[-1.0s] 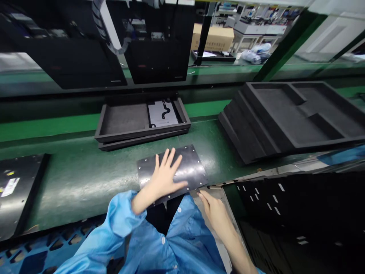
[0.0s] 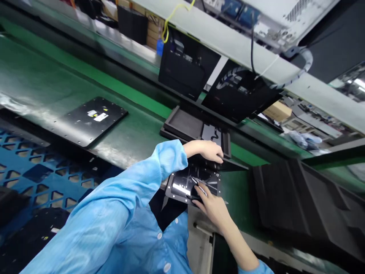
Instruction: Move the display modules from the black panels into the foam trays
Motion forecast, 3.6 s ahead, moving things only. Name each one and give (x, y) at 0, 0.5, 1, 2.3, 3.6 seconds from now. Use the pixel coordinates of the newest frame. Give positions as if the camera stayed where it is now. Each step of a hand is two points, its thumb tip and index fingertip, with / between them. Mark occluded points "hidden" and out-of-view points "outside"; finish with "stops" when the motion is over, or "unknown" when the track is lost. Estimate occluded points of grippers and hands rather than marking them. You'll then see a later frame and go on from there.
plain black panel: (197, 174) (201, 171) (199, 180) hidden (204, 185)
display module with silver back: (191, 186) (194, 183) (237, 132) (189, 119) (193, 122)
thin black pry tool: (200, 186) (218, 186) (255, 121) hidden (237, 195)
left hand: (222, 162)/(218, 163) (224, 159)/(219, 160) (224, 170)/(223, 167) unknown
right hand: (196, 198)/(193, 188) (220, 188)/(214, 186) (244, 126)/(246, 129) (193, 102)/(196, 105) (231, 194)/(225, 190)

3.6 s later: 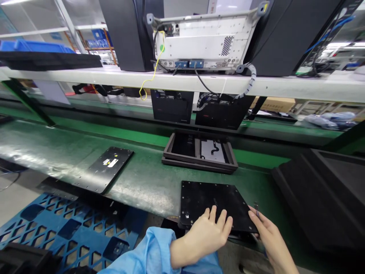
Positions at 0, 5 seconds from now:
black panel with white and yellow labels: (106, 168) (120, 183)
left hand: (224, 229)/(230, 216) (128, 195)/(120, 182)

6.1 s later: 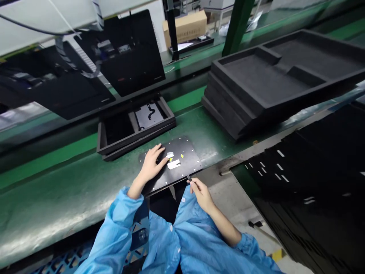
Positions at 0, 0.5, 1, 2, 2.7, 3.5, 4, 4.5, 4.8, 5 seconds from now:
black panel with white and yellow labels: (171, 163) (172, 162) (171, 163) (153, 152) (160, 158) hidden hidden (171, 161) (167, 161) (174, 156)
display module with silver back: hidden hidden hidden (166, 167) (164, 126) (116, 120) (115, 125) stops
thin black pry tool: (190, 180) (191, 179) (192, 179) (172, 162) (186, 70) (118, 99) (116, 103) (204, 134) (208, 138) (206, 140)
left hand: (168, 159)/(166, 149) (174, 150)/(170, 142) (182, 176)/(179, 153) (159, 130)/(163, 127) (157, 124)/(161, 120) unknown
right hand: (191, 182)/(186, 183) (192, 180)/(187, 180) (194, 180)/(191, 184) (175, 174)/(167, 166) (162, 100)/(176, 103) (114, 107)/(119, 109) (118, 109)/(122, 109) (194, 139)/(197, 136) (197, 142)/(200, 138) (196, 146)/(197, 140)

